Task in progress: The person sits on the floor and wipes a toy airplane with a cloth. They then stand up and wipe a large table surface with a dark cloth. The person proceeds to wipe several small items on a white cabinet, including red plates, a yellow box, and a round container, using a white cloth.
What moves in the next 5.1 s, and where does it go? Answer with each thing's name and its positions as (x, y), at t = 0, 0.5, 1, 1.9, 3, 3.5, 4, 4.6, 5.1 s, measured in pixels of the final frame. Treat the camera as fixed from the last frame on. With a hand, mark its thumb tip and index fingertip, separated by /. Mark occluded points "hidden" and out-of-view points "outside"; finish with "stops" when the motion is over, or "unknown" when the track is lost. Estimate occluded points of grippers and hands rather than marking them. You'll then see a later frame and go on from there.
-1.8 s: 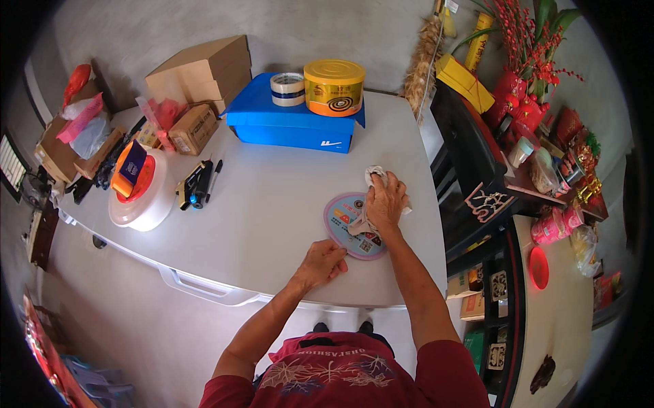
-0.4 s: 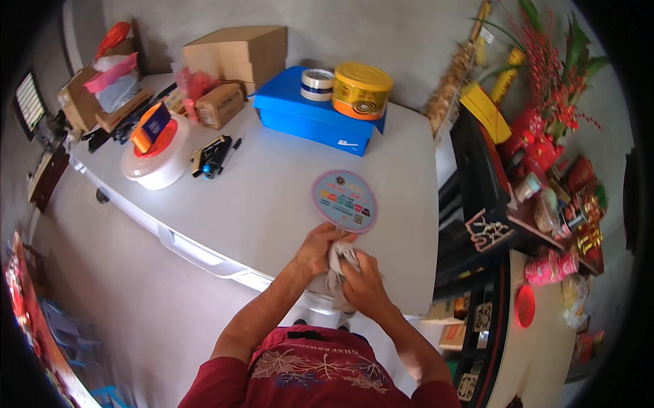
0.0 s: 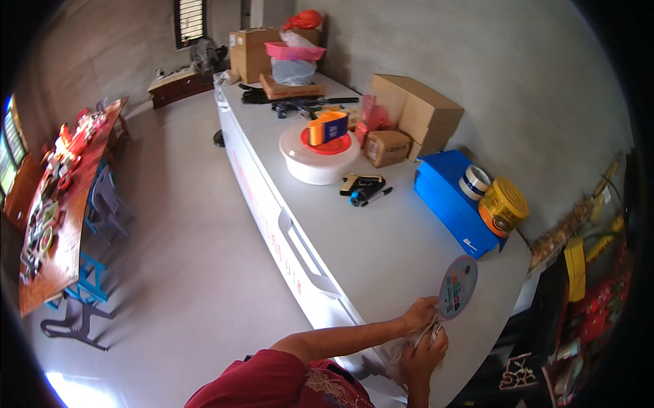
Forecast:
round cartoon hand fan: (458, 287) (438, 317) (436, 322) (476, 314) (439, 272) (435, 267) (414, 267) (435, 132) (427, 97)
white cloth: (421, 342) (469, 346) (451, 306) (482, 321) (432, 319) (413, 285) (397, 285) (407, 309) (404, 318)
left hand: (439, 312)/(445, 307) (405, 330)/(423, 320) (400, 338)/(415, 330) (416, 320)/(427, 307) (398, 294)/(399, 283) (400, 316)/(407, 307) (382, 317)/(389, 315) (405, 169)/(411, 150) (419, 108)/(418, 99)
right hand: (420, 346)/(433, 332) (477, 340)/(488, 329) (447, 309)/(454, 296) (478, 323)/(486, 313) (440, 293)/(452, 282) (415, 292)/(421, 273) (405, 298)/(407, 279) (409, 317)/(414, 300) (410, 323)/(418, 307)

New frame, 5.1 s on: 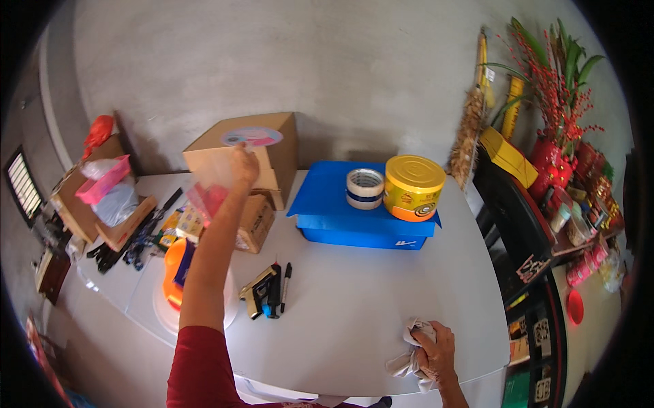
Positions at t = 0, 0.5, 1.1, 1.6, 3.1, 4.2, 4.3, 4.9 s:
round cartoon hand fan: (252, 137) (234, 138) stops
white cloth: (414, 353) (418, 351) (422, 344) (411, 312) (404, 316) (414, 302) (390, 296) (416, 309)
white tape roll with blue stripe: (365, 189) (365, 189) (358, 204) (393, 324) (394, 308) (387, 314) stops
left hand: (253, 154)/(245, 144) (263, 137)/(248, 129) (366, 220)/(362, 206) (408, 338)/(409, 327) (373, 319)/(381, 298) (377, 312)/(390, 300) (376, 309)/(394, 295) (352, 316)/(372, 312)
right hand: (422, 349)/(416, 336) (426, 349)/(422, 334) (424, 344)/(428, 326) (409, 326)/(415, 307) (415, 308)/(418, 291) (402, 331)/(402, 313) (395, 319)/(392, 305) (420, 307)/(418, 294)

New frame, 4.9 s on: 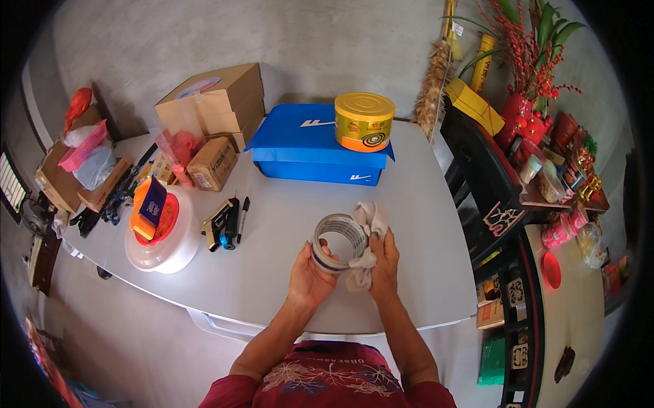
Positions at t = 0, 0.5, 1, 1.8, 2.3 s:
white cloth: (368, 240) (336, 238) (356, 251) (352, 269) (345, 266)
white tape roll with blue stripe: (338, 243) (333, 266) (342, 270) (328, 254) (323, 267)
left hand: (302, 243)/(320, 239) (329, 261)/(337, 252) (316, 250)/(327, 263) (326, 259)/(325, 227) (347, 288)/(329, 235)
right hand: (371, 238)/(370, 225) (352, 261)/(345, 239) (358, 251)/(350, 240) (342, 288)/(347, 271) (353, 285)/(348, 264)

